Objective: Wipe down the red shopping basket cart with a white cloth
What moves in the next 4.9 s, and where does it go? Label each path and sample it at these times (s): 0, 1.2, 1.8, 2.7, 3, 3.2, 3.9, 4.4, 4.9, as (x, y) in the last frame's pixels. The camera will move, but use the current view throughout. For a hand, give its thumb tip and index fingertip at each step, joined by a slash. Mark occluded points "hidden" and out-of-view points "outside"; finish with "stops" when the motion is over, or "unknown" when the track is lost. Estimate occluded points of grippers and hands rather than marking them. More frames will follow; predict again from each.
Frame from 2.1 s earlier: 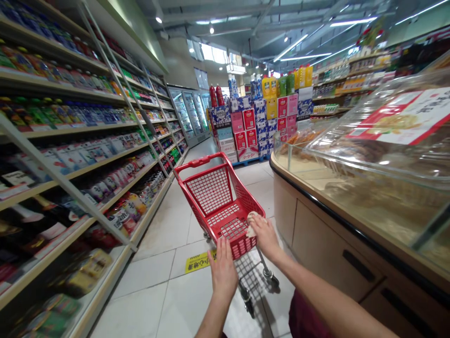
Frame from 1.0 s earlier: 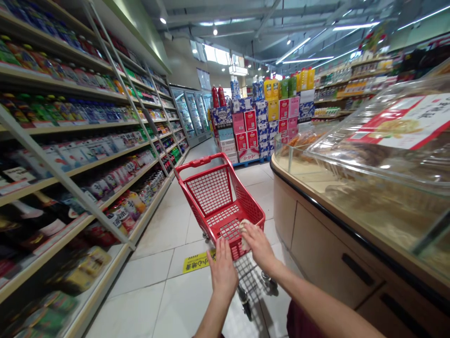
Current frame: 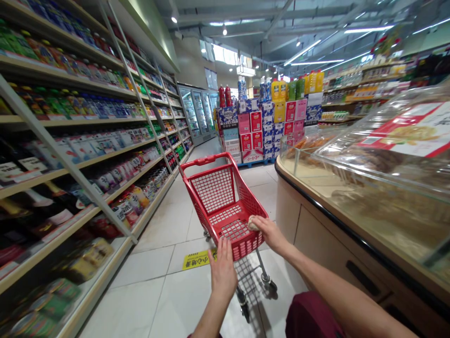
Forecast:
white cloth: (252, 223) (262, 218) (239, 228) (261, 219) (265, 217) (241, 228) (240, 232) (241, 229) (266, 226)
left hand: (226, 267)/(229, 240) (227, 266)/(230, 241) (223, 265)/(226, 240) (223, 265)/(226, 239) (225, 265)/(229, 239) (227, 265)/(230, 239) (229, 264)/(231, 240) (216, 248)/(225, 233) (258, 259)/(256, 243)
right hand: (265, 227)/(253, 219) (260, 233)/(251, 225) (248, 242)/(239, 234) (262, 232)/(253, 223) (265, 230)/(256, 221) (256, 236)/(246, 230) (252, 244)/(242, 235) (252, 245)/(238, 238) (275, 233)/(265, 226)

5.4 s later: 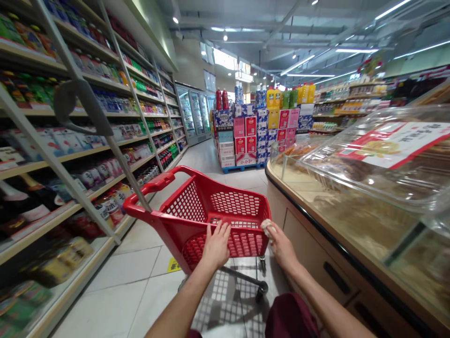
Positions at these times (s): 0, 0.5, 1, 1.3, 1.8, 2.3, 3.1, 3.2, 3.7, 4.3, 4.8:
red shopping basket cart: (213, 223) (206, 228) (202, 227) (202, 229) (204, 229) (210, 227) (210, 229) (212, 230) (211, 230) (213, 232) (209, 230)
white cloth: (266, 226) (249, 220) (236, 222) (241, 222) (250, 218) (270, 214) (246, 222) (265, 218) (234, 224) (231, 223) (180, 228)
left hand: (224, 246)/(226, 225) (217, 249)/(216, 226) (218, 249)/(218, 226) (219, 254)/(219, 229) (204, 245)/(203, 226) (217, 246)/(218, 227) (209, 252)/(209, 228) (204, 252)/(204, 229) (202, 256)/(202, 230) (165, 251)/(160, 230) (153, 252)/(153, 229)
right hand: (274, 244)/(263, 230) (254, 234)/(246, 221) (253, 229)/(243, 221) (253, 230)/(245, 222) (258, 232)/(249, 221) (274, 220)/(267, 212) (260, 233)/(248, 222) (262, 232)/(252, 219) (248, 236)/(235, 224) (231, 236)/(220, 223) (190, 239)/(177, 228)

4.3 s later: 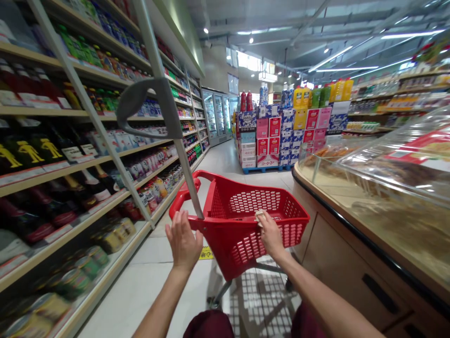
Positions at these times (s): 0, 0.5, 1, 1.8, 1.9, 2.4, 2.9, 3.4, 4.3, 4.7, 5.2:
white cloth: (259, 217) (214, 216) (242, 215) (297, 213) (292, 214) (276, 213) (296, 212) (263, 216) (263, 216) (261, 215) (185, 191)
left hand: (204, 233)/(200, 214) (193, 232)/(193, 214) (200, 233)/(197, 212) (225, 235)/(228, 216) (225, 235)/(227, 215) (226, 235)/(228, 216) (228, 236)/(229, 217) (229, 237)/(230, 218) (228, 241)/(231, 220) (205, 228)/(202, 211) (187, 233)/(192, 213)
right hand: (258, 229)/(248, 216) (222, 226)/(211, 215) (245, 226)/(235, 216) (292, 223)/(284, 213) (295, 223)/(287, 213) (288, 223)/(279, 214) (292, 223)/(285, 212) (279, 225)/(269, 216) (265, 230)/(255, 217) (262, 229)/(252, 216) (193, 206)/(182, 201)

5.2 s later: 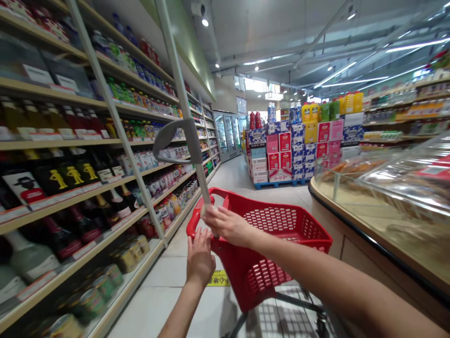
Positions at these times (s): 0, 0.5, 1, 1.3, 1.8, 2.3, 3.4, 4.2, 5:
red shopping basket cart: (262, 243) (262, 245) (261, 244) (264, 248) (262, 246) (261, 244) (258, 238) (255, 238) (254, 237)
white cloth: (206, 212) (207, 216) (203, 187) (211, 220) (231, 269) (234, 246) (273, 250) (291, 242) (305, 249)
left hand: (206, 255)/(210, 234) (207, 257)/(212, 234) (209, 259)/(215, 234) (210, 260)/(215, 235) (209, 260)/(215, 236) (217, 258)/(220, 235) (248, 263)/(250, 242) (258, 265)/(257, 243) (259, 262)/(257, 240)
right hand: (213, 227)/(203, 222) (214, 219)/(201, 212) (217, 211)/(204, 204) (220, 229)/(207, 222) (232, 279)/(224, 273) (239, 270)/(231, 261) (276, 265)/(267, 254) (302, 265)/(289, 251) (321, 269)/(306, 253)

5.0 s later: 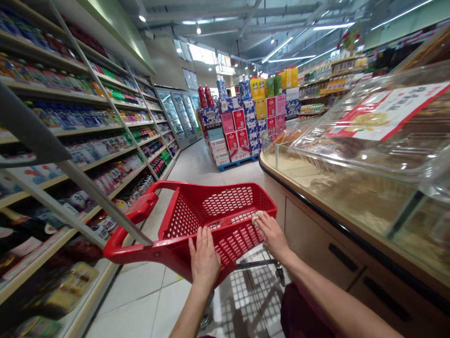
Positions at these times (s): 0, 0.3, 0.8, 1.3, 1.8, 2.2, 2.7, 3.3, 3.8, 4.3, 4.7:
red shopping basket cart: (205, 227) (205, 227) (205, 229) (209, 231) (207, 231) (207, 234) (210, 237) (207, 239) (210, 239) (207, 237) (206, 240)
white cloth: (256, 222) (268, 211) (274, 216) (259, 231) (233, 227) (223, 235) (220, 250) (185, 249) (166, 265) (149, 253) (184, 243)
left hand: (212, 251)/(209, 229) (213, 252)/(210, 229) (213, 252)/(209, 230) (212, 256)/(209, 232) (213, 256)/(209, 233) (213, 258)/(209, 235) (199, 262)/(196, 237) (167, 277)/(166, 249) (141, 274)/(135, 248) (138, 281)/(136, 250) (148, 278)/(145, 250)
right hand: (268, 235)/(257, 225) (277, 229)/(267, 217) (282, 231)/(271, 217) (266, 240)/(254, 230) (246, 244)/(233, 235) (237, 252)/(224, 243) (226, 258)/(213, 251) (200, 267)/(185, 261) (167, 276)/(154, 272) (158, 278)/(146, 271) (191, 255)/(176, 247)

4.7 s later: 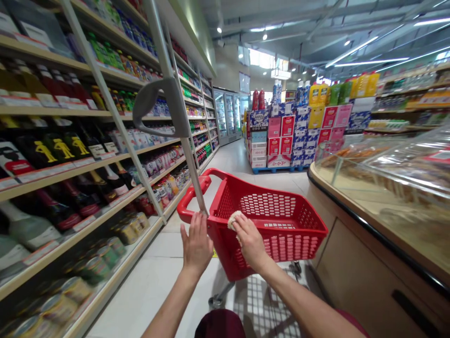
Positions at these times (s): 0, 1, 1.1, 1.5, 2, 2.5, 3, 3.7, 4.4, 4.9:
white cloth: (234, 221) (276, 222) (292, 222) (311, 223) (298, 224) (288, 223) (298, 223) (266, 224) (282, 224) (310, 222)
left hand: (206, 237)/(207, 215) (239, 242)/(241, 221) (241, 242)/(243, 221) (251, 242)/(251, 221) (254, 245)/(250, 222) (253, 246)/(251, 223) (254, 247)/(252, 224) (253, 248)/(252, 225) (263, 248)/(263, 227) (272, 248)/(275, 227)
right hand: (239, 233)/(228, 222) (287, 234)/(276, 221) (292, 234)/(282, 221) (311, 237)/(302, 223) (308, 240)/(297, 224) (301, 239)/(291, 224) (299, 239)/(289, 222) (276, 242)/(265, 227) (296, 241)/(284, 225) (309, 238)/(300, 222)

